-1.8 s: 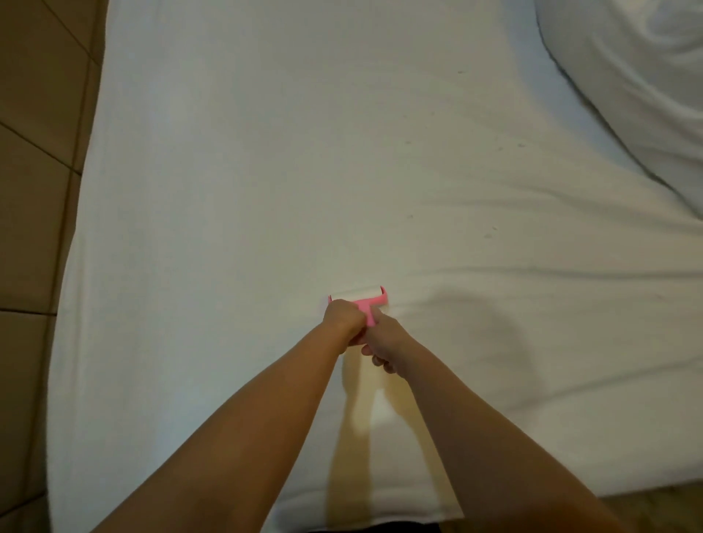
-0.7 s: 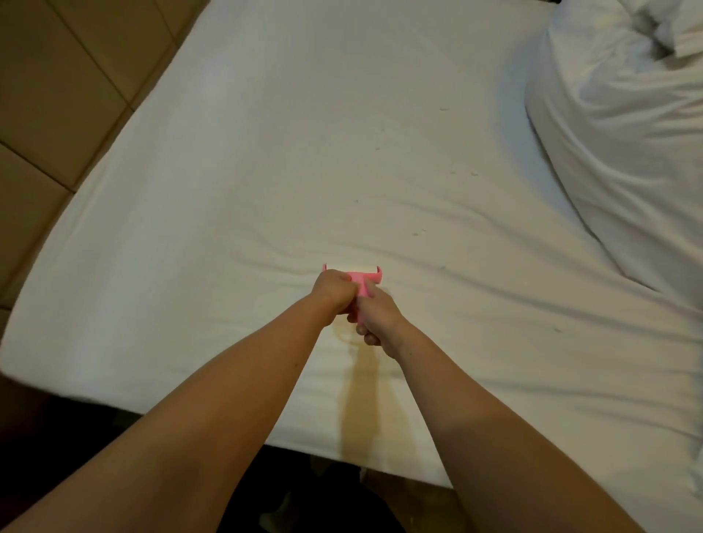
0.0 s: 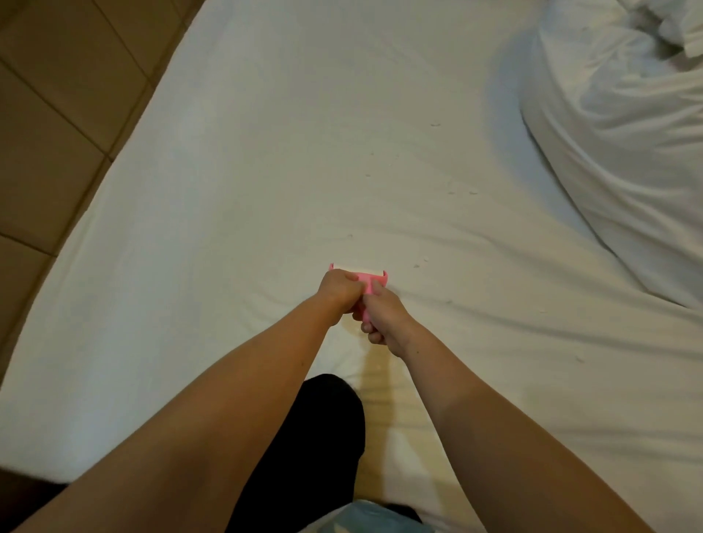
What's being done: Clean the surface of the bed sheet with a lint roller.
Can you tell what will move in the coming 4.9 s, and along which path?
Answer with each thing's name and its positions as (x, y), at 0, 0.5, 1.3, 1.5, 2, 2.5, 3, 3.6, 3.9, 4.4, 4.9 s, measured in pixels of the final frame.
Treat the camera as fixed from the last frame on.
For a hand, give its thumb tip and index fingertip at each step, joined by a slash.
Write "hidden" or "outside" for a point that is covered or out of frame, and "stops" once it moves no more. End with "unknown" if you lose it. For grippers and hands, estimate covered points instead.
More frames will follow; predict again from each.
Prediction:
pink lint roller: (362, 279) (352, 245) (359, 164) (362, 144) (366, 135) (363, 193) (384, 267) (428, 354) (430, 346) (429, 263) (420, 198)
left hand: (360, 290)/(362, 284) (347, 256)/(352, 249) (355, 174)/(362, 168) (365, 153)/(365, 149) (365, 144)/(366, 141) (361, 202)/(361, 199) (379, 282)/(386, 281) (424, 365)/(433, 365) (421, 358)/(431, 362) (423, 276)/(433, 275) (419, 211)/(417, 206)
right hand: (367, 289)/(354, 290) (355, 255)/(350, 254) (358, 172)/(347, 182) (362, 159)/(352, 163) (367, 153)/(357, 153) (364, 207)/(356, 206) (390, 277)/(383, 271) (436, 362)/(416, 364) (435, 356)/(419, 356) (430, 275)/(422, 262) (422, 205)/(420, 201)

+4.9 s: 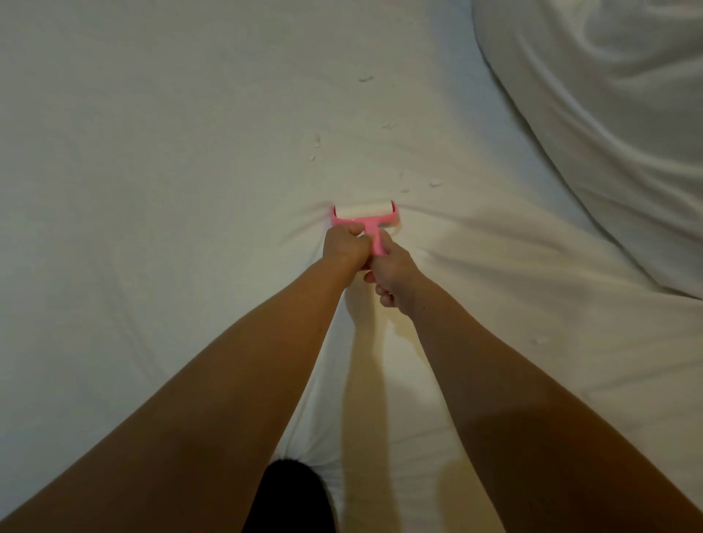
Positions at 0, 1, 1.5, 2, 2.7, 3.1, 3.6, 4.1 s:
pink lint roller: (368, 222) (319, 138) (303, 89) (303, 62) (295, 32) (290, 27) outside outside
left hand: (370, 242)/(365, 228) (319, 157)/(315, 145) (281, 118)/(280, 97) (309, 133)/(246, 83) (307, 137)/(239, 80) (307, 137)/(238, 82) stops
right hand: (376, 242)/(369, 228) (321, 159)/(323, 143) (312, 120)/(315, 98) (308, 93)/(314, 74) (296, 62)/(303, 51) (282, 53)/(287, 63) (283, 22)/(283, 34) (282, 14)/(284, 20)

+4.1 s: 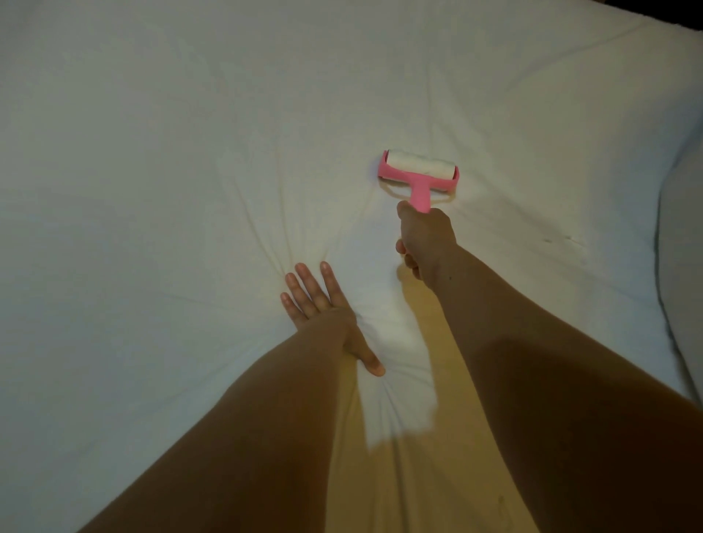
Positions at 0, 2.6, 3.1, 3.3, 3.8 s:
pink lint roller: (418, 182) (532, 368) (529, 368) (526, 433) outside
right hand: (403, 206)/(404, 221) (510, 402)/(485, 406) (507, 406)/(479, 399) (506, 483)/(473, 468) outside

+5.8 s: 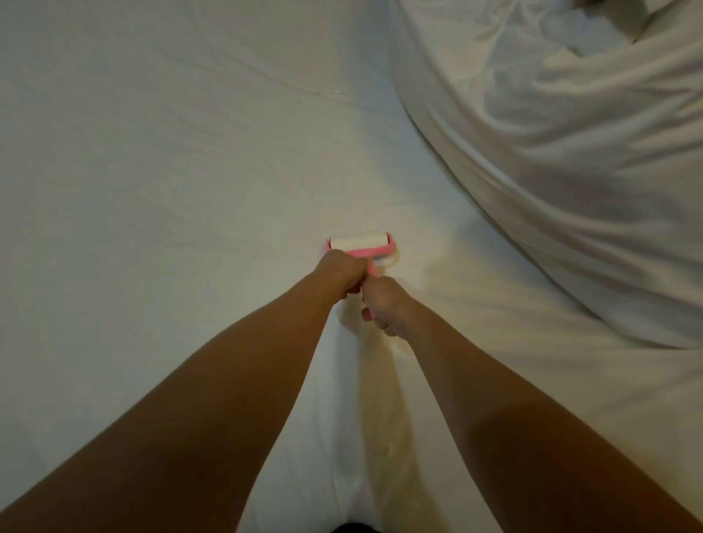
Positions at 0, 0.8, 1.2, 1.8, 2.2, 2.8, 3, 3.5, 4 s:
pink lint roller: (364, 253) (343, 141) (338, 111) (335, 86) (338, 103) (343, 155) (324, 145) (290, 140) (279, 97)
left hand: (366, 275)/(366, 275) (348, 157)/(346, 162) (342, 127)/(337, 134) (342, 100)/(333, 109) (344, 122)/(339, 130) (347, 167)/(349, 184) (328, 154)/(335, 175) (298, 156)/(300, 164) (289, 105)/(287, 116)
right hand: (367, 283)/(358, 300) (347, 175)/(336, 187) (339, 134)/(331, 146) (336, 108)/(331, 116) (340, 126)/(332, 138) (341, 186)/(333, 198) (333, 163)/(322, 190) (296, 160)/(290, 180) (290, 131)/(280, 137)

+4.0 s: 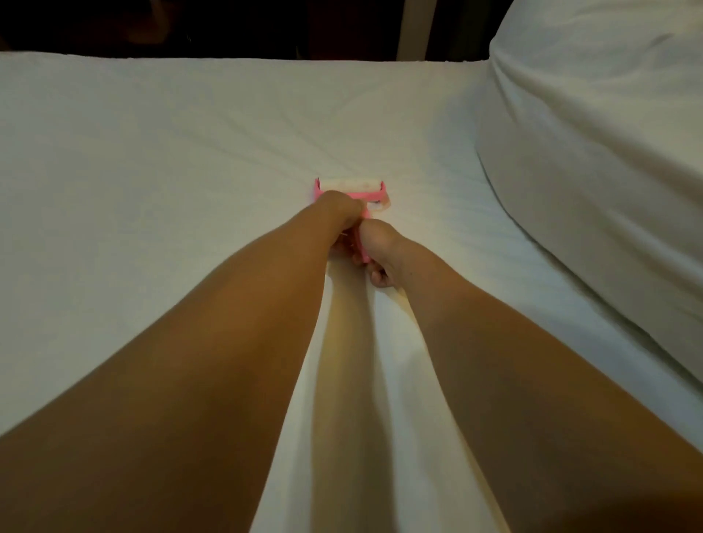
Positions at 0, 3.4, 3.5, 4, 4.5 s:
pink lint roller: (355, 197) (301, 192) (300, 195) (313, 258) (343, 409)
left hand: (365, 207)/(362, 220) (314, 205)/(314, 219) (309, 208)/(315, 227) (322, 284)/(328, 305) (355, 444)/(359, 494)
right hand: (364, 239)/(351, 247) (307, 236)/(295, 246) (308, 238)/(294, 248) (321, 312)/(310, 335) (356, 485)/(328, 531)

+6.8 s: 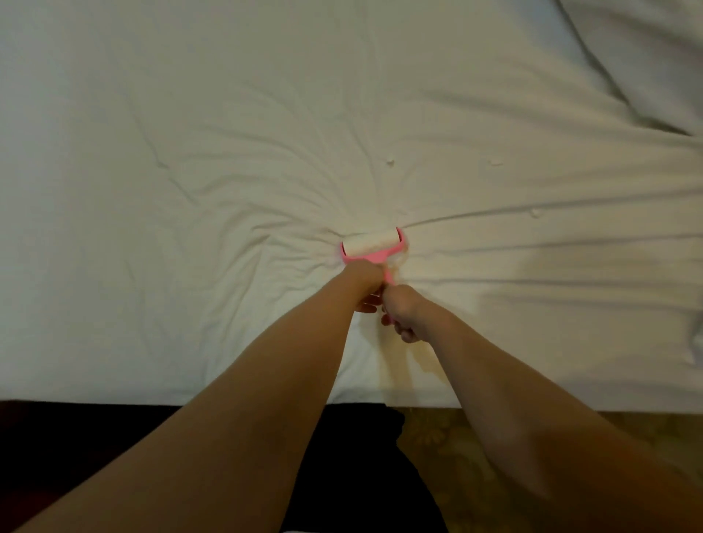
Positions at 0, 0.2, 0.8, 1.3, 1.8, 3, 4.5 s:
pink lint roller: (377, 255) (383, 291) (397, 330) (408, 241) (402, 146) (451, 340) (544, 188)
left hand: (383, 285)/(390, 289) (388, 317)/(396, 325) (400, 348)/(399, 368) (408, 247)/(415, 267) (403, 152)/(411, 170) (462, 353)/(460, 371) (561, 198)/(557, 205)
right hand: (387, 295)/(383, 307) (394, 329)/(388, 345) (398, 355)/(379, 379) (415, 275)/(408, 291) (410, 184)/(396, 200) (459, 362)/(463, 392) (564, 204)/(561, 224)

